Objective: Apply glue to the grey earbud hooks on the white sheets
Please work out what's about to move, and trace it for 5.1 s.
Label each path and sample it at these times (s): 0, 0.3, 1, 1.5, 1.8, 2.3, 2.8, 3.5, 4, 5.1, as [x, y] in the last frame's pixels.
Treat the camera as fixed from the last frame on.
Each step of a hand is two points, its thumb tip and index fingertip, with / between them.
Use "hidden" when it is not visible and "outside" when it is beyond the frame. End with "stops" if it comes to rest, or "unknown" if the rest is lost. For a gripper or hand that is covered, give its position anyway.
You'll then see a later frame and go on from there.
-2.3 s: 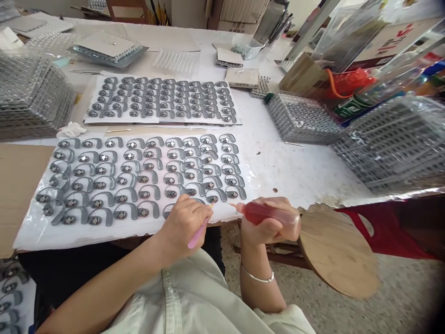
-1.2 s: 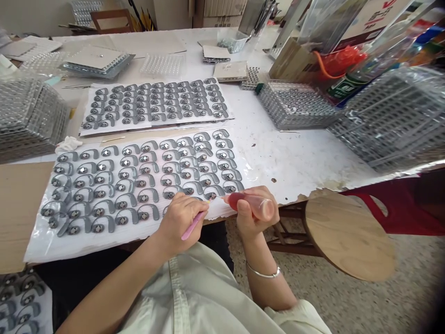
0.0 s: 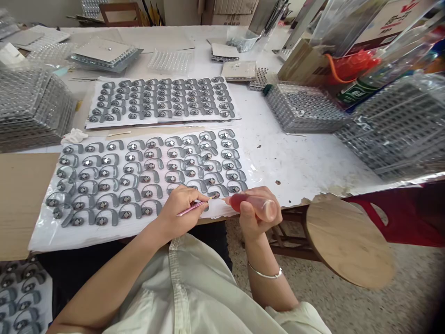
red glue squeeze bottle: [251, 205] [251, 205] [248, 182] [247, 166] [241, 171] [236, 171] [233, 172] [236, 171] [234, 171] [237, 171]
pink pick tool: [191, 209] [190, 207] [192, 207] [201, 213] [202, 219] stops
left hand: [206, 203]/[208, 206] [206, 202]/[208, 205] [205, 202]/[208, 203] [204, 195]/[212, 196] [207, 196]/[212, 198] [207, 196]/[210, 202] [208, 196]/[211, 201] [207, 198]/[210, 203] [207, 197]/[210, 202] [207, 197]/[212, 199]

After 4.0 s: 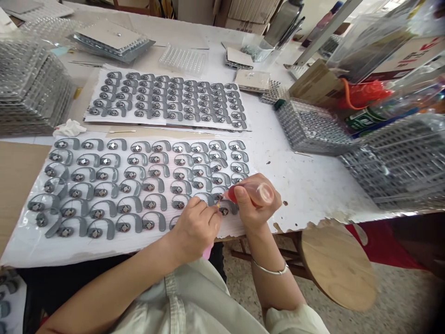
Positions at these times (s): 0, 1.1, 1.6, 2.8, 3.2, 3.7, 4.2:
red glue squeeze bottle: [250, 193] [254, 193] [254, 195] [258, 201] stops
right hand: [236, 185]/[238, 194] [237, 184]/[240, 193] [237, 185]/[244, 195] [240, 190]/[246, 198] [240, 191]/[246, 199] stops

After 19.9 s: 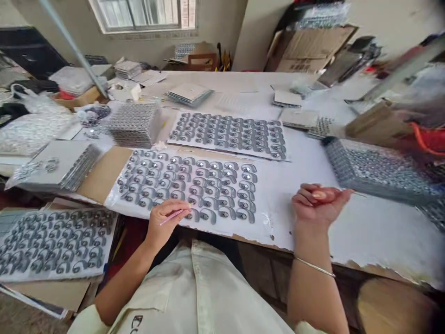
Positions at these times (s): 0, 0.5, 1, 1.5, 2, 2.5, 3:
red glue squeeze bottle: [327, 195] [295, 149] [269, 164] [262, 170] [247, 181] [243, 183] [243, 182]
pink pick tool: [172, 216] [188, 195] [207, 211] [221, 211] [221, 216] stops
left hand: [188, 212]/[188, 208] [201, 192]/[205, 187] [215, 207]/[222, 202] [223, 202]/[232, 199] [223, 202]/[229, 201] stops
right hand: [357, 192]/[324, 197] [304, 140]/[287, 146] [270, 157]/[259, 163] [256, 167]/[254, 169] [235, 181]/[240, 178] [231, 182]/[236, 182] [232, 180]/[237, 182]

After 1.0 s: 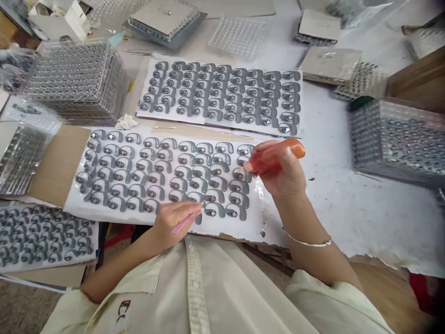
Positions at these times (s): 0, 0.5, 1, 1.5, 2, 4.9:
red glue squeeze bottle: [275, 156] [263, 169] [240, 181] [235, 181] [234, 180] [255, 177]
pink pick tool: [186, 220] [204, 215] [205, 219] [206, 221] [206, 222] [205, 216]
left hand: [197, 212]/[205, 208] [208, 203]/[219, 199] [208, 202]/[216, 199] [208, 203]/[215, 199] [209, 204]/[216, 199] [208, 203]/[214, 202]
right hand: [280, 148]/[260, 152] [255, 165]/[252, 164] [224, 179]/[230, 175] [219, 178]/[225, 178] [221, 177]/[226, 180] [256, 175]/[254, 172]

